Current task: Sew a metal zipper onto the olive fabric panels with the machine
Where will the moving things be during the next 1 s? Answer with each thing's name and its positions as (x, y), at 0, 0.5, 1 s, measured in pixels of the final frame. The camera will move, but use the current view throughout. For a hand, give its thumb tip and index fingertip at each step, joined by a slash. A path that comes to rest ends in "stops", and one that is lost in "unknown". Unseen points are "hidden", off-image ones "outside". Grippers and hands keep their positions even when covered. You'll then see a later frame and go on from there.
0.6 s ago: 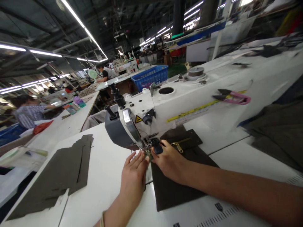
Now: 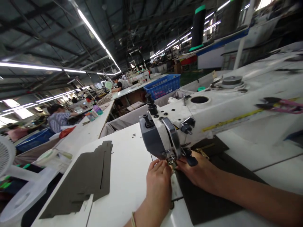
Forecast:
olive fabric panel with metal zipper: (211, 188) (211, 183) (211, 174)

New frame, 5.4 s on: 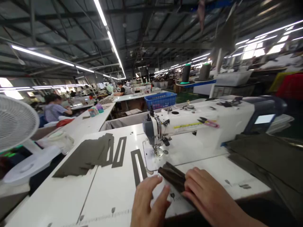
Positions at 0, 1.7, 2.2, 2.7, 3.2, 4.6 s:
olive fabric panel with metal zipper: (179, 180) (197, 197) (216, 187) (200, 182) (196, 180) (197, 181)
right hand: (186, 187)/(186, 195) (195, 171)/(195, 176) (226, 170)/(215, 167) unknown

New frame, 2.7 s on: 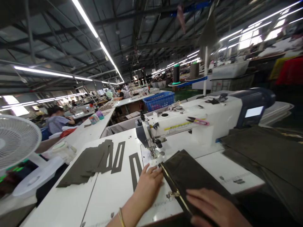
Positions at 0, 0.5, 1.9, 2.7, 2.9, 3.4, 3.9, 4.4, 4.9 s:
olive fabric panel with metal zipper: (193, 182) (191, 179) (193, 181) (189, 181) (189, 179) (190, 184) (187, 183) (184, 176) (184, 176)
olive slotted zipper facing strip: (135, 169) (135, 169) (135, 169) (144, 186) (146, 185) (150, 191) (167, 181) (169, 166) (172, 166)
left hand: (164, 178)/(167, 175) (187, 205)/(169, 164) outside/(185, 215) (144, 216)/(147, 193) (147, 218)/(149, 192) (141, 182)/(149, 170) (158, 174)/(163, 168) (155, 174)/(161, 166) (153, 173)/(160, 167)

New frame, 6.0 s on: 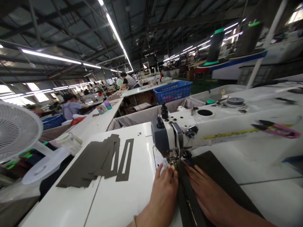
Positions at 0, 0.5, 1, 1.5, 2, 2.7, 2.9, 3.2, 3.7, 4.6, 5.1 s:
olive fabric panel with metal zipper: (213, 192) (206, 180) (207, 180) (207, 182) (208, 186) (206, 184) (212, 192) (215, 193) (214, 188) (201, 170) (198, 170)
olive slotted zipper facing strip: (187, 197) (184, 187) (184, 186) (183, 188) (185, 191) (185, 191) (184, 195) (184, 190) (184, 187) (178, 172) (179, 174)
left hand: (174, 178)/(179, 173) (174, 179)/(178, 172) (175, 179)/(177, 172) (174, 179)/(177, 172) (174, 177)/(177, 171) (170, 177)/(177, 172) (172, 190)/(180, 181) (174, 190)/(180, 182) (178, 189)/(181, 186) (167, 174)/(175, 170) (173, 186)/(177, 176)
right hand: (193, 190)/(175, 170) (193, 189)/(174, 169) (191, 189)/(174, 170) (193, 190)/(173, 171) (190, 189)/(173, 170) (190, 189)/(177, 177) (206, 226)/(192, 223) outside/(189, 226) outside/(189, 224) (193, 192)/(179, 192) (182, 169)/(178, 174)

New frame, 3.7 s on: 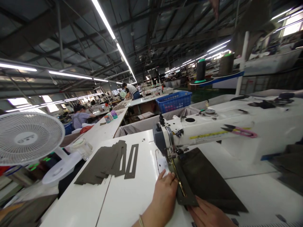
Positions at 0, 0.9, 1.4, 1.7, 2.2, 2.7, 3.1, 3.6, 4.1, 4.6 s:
olive fabric panel with metal zipper: (205, 180) (195, 167) (193, 168) (193, 166) (196, 166) (196, 166) (194, 167) (195, 165) (193, 161) (190, 159)
olive slotted zipper facing strip: (181, 181) (177, 169) (178, 172) (180, 173) (182, 172) (183, 173) (178, 173) (179, 171) (177, 166) (176, 165)
left hand: (177, 183)/(180, 181) (168, 172)/(174, 169) (173, 182)/(176, 174) (179, 179)/(181, 180) (178, 180)/(181, 182) (178, 180)/(183, 182) (171, 184)/(176, 175) (174, 179)/(180, 179) (171, 170)/(176, 171) (170, 172)/(175, 170)
right hand: (199, 211)/(185, 209) (187, 183)/(177, 184) (180, 167)/(177, 171) (182, 164)/(180, 168) (181, 160)/(182, 164) (180, 157)/(183, 160) (187, 186)/(179, 182) (187, 182)/(175, 180) (184, 172)/(175, 174) (184, 170)/(180, 174)

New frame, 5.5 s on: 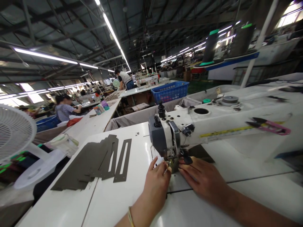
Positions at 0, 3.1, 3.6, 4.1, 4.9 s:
olive fabric panel with metal zipper: (192, 156) (190, 170) (199, 180) (212, 193) (211, 192)
olive slotted zipper facing strip: (174, 164) (183, 169) (195, 170) (193, 165) (201, 160)
left hand: (167, 171)/(172, 170) (166, 181)/(167, 190) (224, 216)/(227, 203) (169, 174)/(172, 171) (170, 171)/(173, 171)

